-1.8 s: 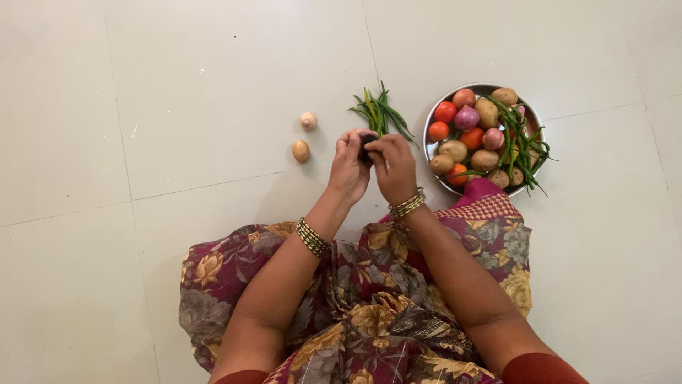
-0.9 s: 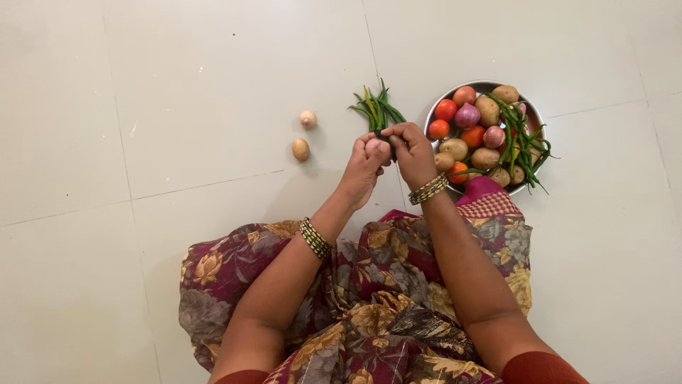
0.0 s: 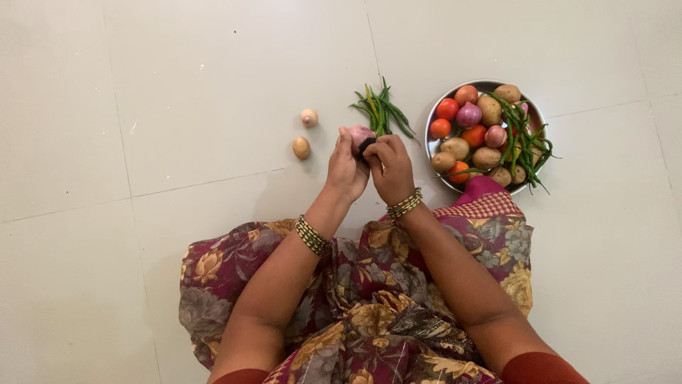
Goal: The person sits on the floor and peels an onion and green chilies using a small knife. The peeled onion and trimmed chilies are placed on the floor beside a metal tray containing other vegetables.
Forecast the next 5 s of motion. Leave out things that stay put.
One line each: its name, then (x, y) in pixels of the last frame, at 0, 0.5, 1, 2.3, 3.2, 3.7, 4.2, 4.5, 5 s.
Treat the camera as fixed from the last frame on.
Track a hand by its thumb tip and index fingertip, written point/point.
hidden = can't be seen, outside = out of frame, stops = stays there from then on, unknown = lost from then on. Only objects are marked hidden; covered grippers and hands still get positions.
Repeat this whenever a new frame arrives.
pink onion: (360, 139) (364, 137) (378, 143) (372, 148) (368, 145) stops
small black scraper: (367, 145) (379, 147) (393, 142) (383, 142) (376, 142) (379, 140) (376, 145) (381, 144) (376, 140)
left hand: (337, 129)/(359, 129) (345, 127)/(365, 122) (366, 130)/(375, 121) (363, 135)/(370, 129) (351, 131)/(364, 127) (354, 134)/(363, 134) (347, 131)/(360, 125) (349, 132)/(362, 129) (352, 131)/(364, 128)
right hand: (370, 155)/(369, 151) (383, 146)/(386, 142) (394, 138)/(389, 126) (387, 142)/(384, 134) stops

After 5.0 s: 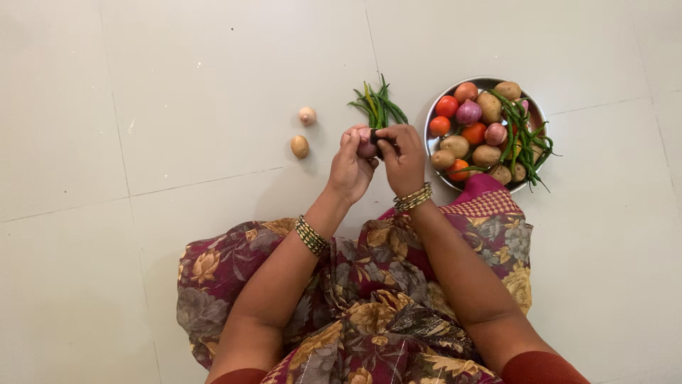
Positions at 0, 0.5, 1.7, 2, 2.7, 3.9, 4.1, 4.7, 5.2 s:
left hand: (351, 130)/(363, 127) (354, 131)/(363, 132) (348, 133)/(363, 134) (351, 135)/(354, 129) (349, 136)/(357, 127) (365, 140)/(367, 132) (358, 136)/(362, 129) (347, 133)/(359, 127) (350, 135)/(360, 131)
right hand: (381, 142)/(382, 134) (387, 140)/(386, 133) (371, 150)/(367, 144) (384, 143)/(380, 138) (375, 149)/(371, 140) (385, 140)/(383, 135) (378, 146)/(376, 137) (383, 149)/(384, 139) (379, 146)/(378, 137)

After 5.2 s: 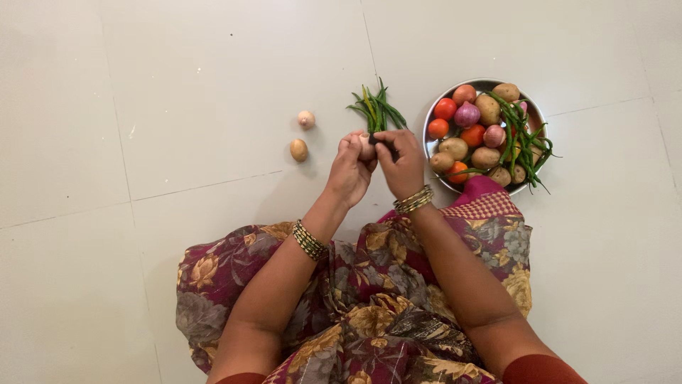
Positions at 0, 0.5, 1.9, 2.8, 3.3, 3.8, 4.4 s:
small black scraper: (373, 141) (369, 146) (384, 143) (368, 146) (388, 152) (367, 145) (372, 142)
left hand: (351, 135)/(361, 131) (347, 131)/(363, 127) (356, 136)/(364, 134) (346, 135)/(367, 133) (367, 142)/(367, 139) (346, 133)/(367, 134) (355, 134)/(360, 129)
right hand: (379, 146)/(378, 136) (375, 152)/(371, 141) (385, 145)/(385, 134) (371, 157)/(366, 147) (391, 145)/(383, 139) (374, 158)/(367, 148) (378, 153)/(374, 146)

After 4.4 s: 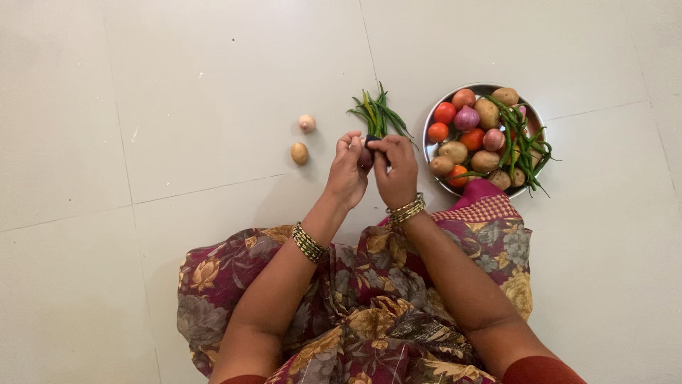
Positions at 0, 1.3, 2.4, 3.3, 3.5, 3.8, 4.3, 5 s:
small black scraper: (372, 142) (359, 152) (368, 148) (367, 151) (373, 146) (385, 154) (364, 156) (388, 152)
left hand: (355, 134)/(360, 129) (343, 135)/(358, 128) (348, 136)/(368, 138) (348, 139)/(367, 141) (354, 136)/(372, 139) (374, 150)/(365, 140) (349, 137)/(356, 136) (361, 144)/(365, 139)
right hand: (378, 153)/(374, 146) (362, 165)/(358, 155) (371, 164)/(365, 155) (374, 166)/(365, 156) (382, 160)/(373, 149) (389, 152)/(382, 144) (366, 168)/(363, 165) (388, 155)/(388, 144)

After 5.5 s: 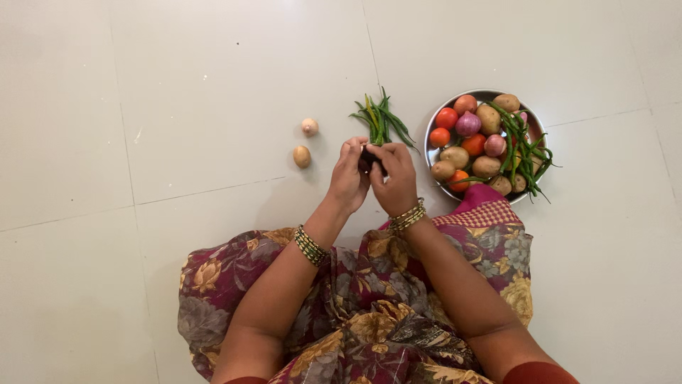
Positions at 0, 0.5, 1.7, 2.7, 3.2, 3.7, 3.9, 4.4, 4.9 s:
pink onion: (365, 158) (373, 157) (367, 157) (364, 154) (367, 151) (294, 128) (292, 123) (294, 124) (297, 120)
small black scraper: (369, 155) (381, 146) (377, 151) (369, 147) (393, 159) (359, 189) (360, 193) (360, 194) (364, 188)
left hand: (351, 141)/(365, 140) (367, 148)/(368, 141) (359, 145)/(360, 138) (353, 141)/(356, 136) (353, 141)/(364, 135) (303, 126)/(284, 122) (300, 127)/(286, 115) (287, 117)/(268, 121) (311, 149)/(294, 148)
right hand: (376, 164)/(371, 148) (388, 148)/(381, 142) (384, 153)/(379, 143) (372, 161)/(369, 153) (386, 156)/(387, 152) (365, 188)/(362, 191) (365, 192)/(362, 195) (366, 194)/(362, 195) (370, 191)/(367, 191)

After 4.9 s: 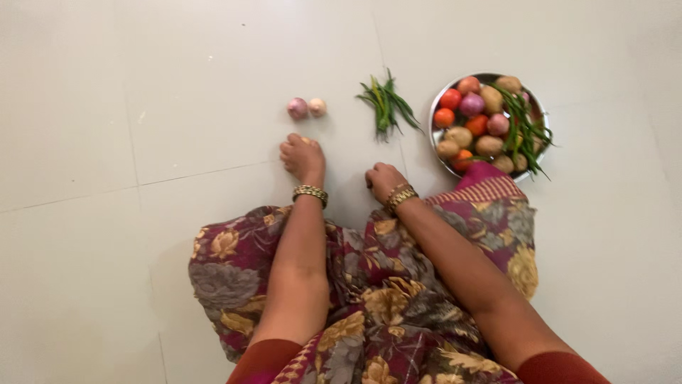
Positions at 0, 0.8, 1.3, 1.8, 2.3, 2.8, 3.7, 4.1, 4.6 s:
small black scraper: (368, 181) hidden hidden hidden hidden hidden (506, 137) (407, 170) (401, 166)
small oval potato: (304, 143) (315, 158) stops
handful of green chilies: hidden (516, 109) (516, 109) (516, 109) (516, 109) (518, 112) (529, 125) (412, 156) (397, 154)
left hand: (314, 141)/(297, 141) outside outside (405, 381)/(446, 355) (393, 229)/(382, 223) (388, 223)/(375, 219) (396, 220)/(386, 212) (382, 168)/(382, 164) (387, 179)/(388, 180)
right hand: (374, 185)/(371, 185) (433, 143)/(426, 139) (430, 149)/(426, 136) (496, 120)/(500, 118) (468, 146)/(471, 140) (494, 132)/(514, 133) (511, 116)/(511, 115) (397, 155)/(399, 153) (394, 148)/(391, 152)

